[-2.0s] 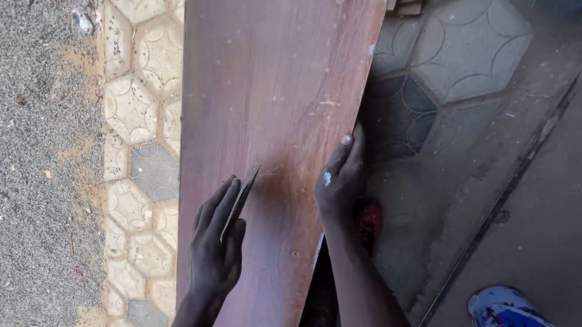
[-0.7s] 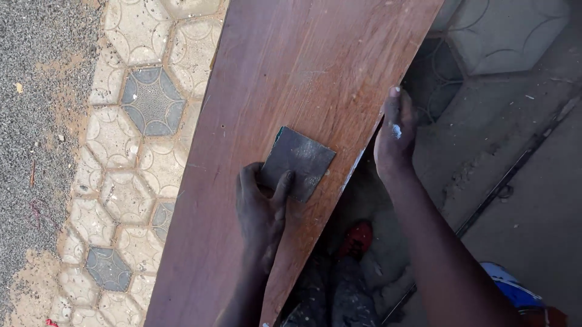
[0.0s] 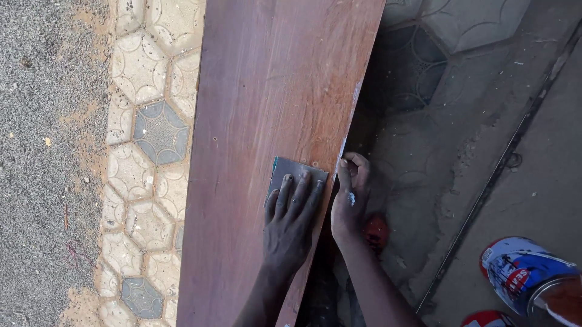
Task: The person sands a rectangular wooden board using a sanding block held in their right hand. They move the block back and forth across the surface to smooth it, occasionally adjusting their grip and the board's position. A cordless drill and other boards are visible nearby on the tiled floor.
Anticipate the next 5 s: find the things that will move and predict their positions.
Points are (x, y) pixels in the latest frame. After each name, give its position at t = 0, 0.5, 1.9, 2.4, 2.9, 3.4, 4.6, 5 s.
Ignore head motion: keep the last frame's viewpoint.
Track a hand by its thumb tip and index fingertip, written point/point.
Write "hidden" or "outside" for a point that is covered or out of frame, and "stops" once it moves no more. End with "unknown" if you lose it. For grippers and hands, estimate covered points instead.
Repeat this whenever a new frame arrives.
dark square sanding pad: (297, 184) (314, 145) (329, 103) (316, 164) (314, 161) (331, 85) (274, 245) (269, 193)
large reddish-brown wooden board: (275, 138) (266, 161) (271, 162) (274, 163) (272, 162) (259, 162) (269, 164) (281, 103)
left hand: (312, 215)/(318, 183) (341, 175)/(339, 137) (365, 153)/(358, 95) (336, 206)/(343, 162) (333, 197)/(340, 153) (352, 126)/(362, 70) (289, 273)/(294, 246) (283, 216)/(285, 194)
right hand: (345, 163)/(344, 159) (361, 165)/(343, 157) (358, 157)/(348, 156) (365, 148)/(343, 146) (354, 150)/(334, 147) (331, 169)/(326, 167) (325, 157)/(345, 124) (271, 185)/(288, 145)

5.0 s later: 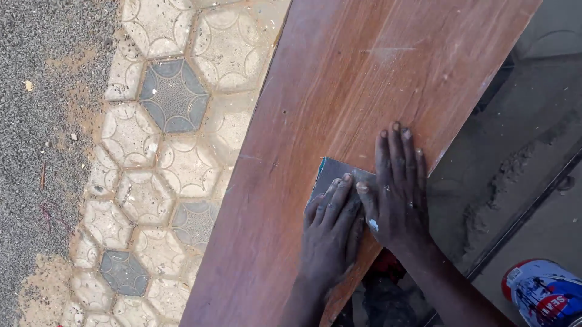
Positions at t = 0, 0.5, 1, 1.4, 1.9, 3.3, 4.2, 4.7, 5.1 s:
dark square sanding pad: (342, 189) (327, 184) (275, 179) (275, 39) (265, 25) (262, 41) outside outside (267, 25)
large reddish-brown wooden board: (375, 82) (377, 70) (383, 70) stops
left hand: (358, 219)/(362, 193) (313, 205)/(317, 188) (300, 181)/(291, 149) outside outside outside outside outside outside
right hand: (359, 182)/(382, 134) outside outside outside outside outside outside outside outside

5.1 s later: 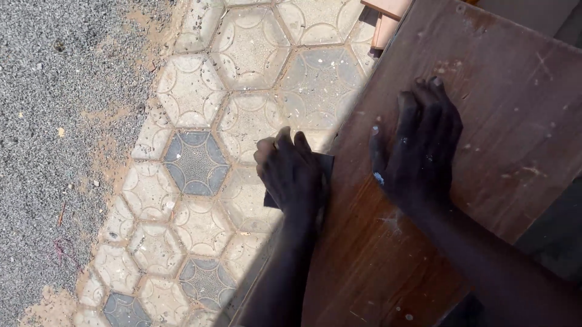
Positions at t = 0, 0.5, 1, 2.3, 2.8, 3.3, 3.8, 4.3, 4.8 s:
dark square sanding pad: (298, 181) (312, 154) (327, 124) (290, 222) (282, 232) (288, 219) (281, 248) (275, 220) (300, 198)
thin pale wood splinter: hidden hidden hidden hidden hidden hidden (321, 164) (314, 157) (289, 114)
left hand: (299, 135)/(287, 129) (314, 103)/(304, 100) (338, 67)/(321, 66) (303, 181)/(283, 153) (281, 204)/(248, 185) (289, 186)/(274, 183) (304, 195)/(307, 183) (296, 175)/(296, 179) (292, 168)/(277, 151)
right hand: (377, 124)/(401, 94) (385, 120)/(406, 91) (385, 122)/(403, 95) (386, 121)/(405, 93) (379, 129)/(397, 104) (381, 125)/(400, 99) (345, 166)/(335, 128) (342, 159)/(329, 136) (360, 141)/(363, 104)

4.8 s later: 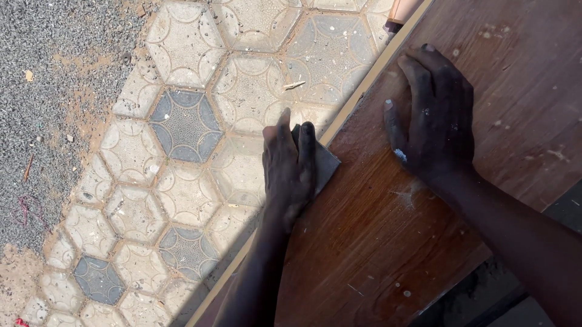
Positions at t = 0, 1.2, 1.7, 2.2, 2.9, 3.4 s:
dark square sanding pad: (307, 163) (299, 167) (305, 161) (318, 144) (347, 109) (318, 146)
large reddish-brown wooden board: (409, 198) (416, 177) (421, 179) (416, 188) (424, 195) (431, 188)
left hand: (304, 128)/(286, 111) (303, 128)/(303, 121) (302, 114)/(281, 104) (316, 97)/(298, 87) (352, 58)/(329, 39) (320, 100)/(305, 81)
right hand: (389, 102)/(401, 58) (402, 86)/(411, 37) (404, 88)/(408, 41) (407, 89)/(412, 45) (418, 86)/(425, 46) (416, 84)/(425, 43)

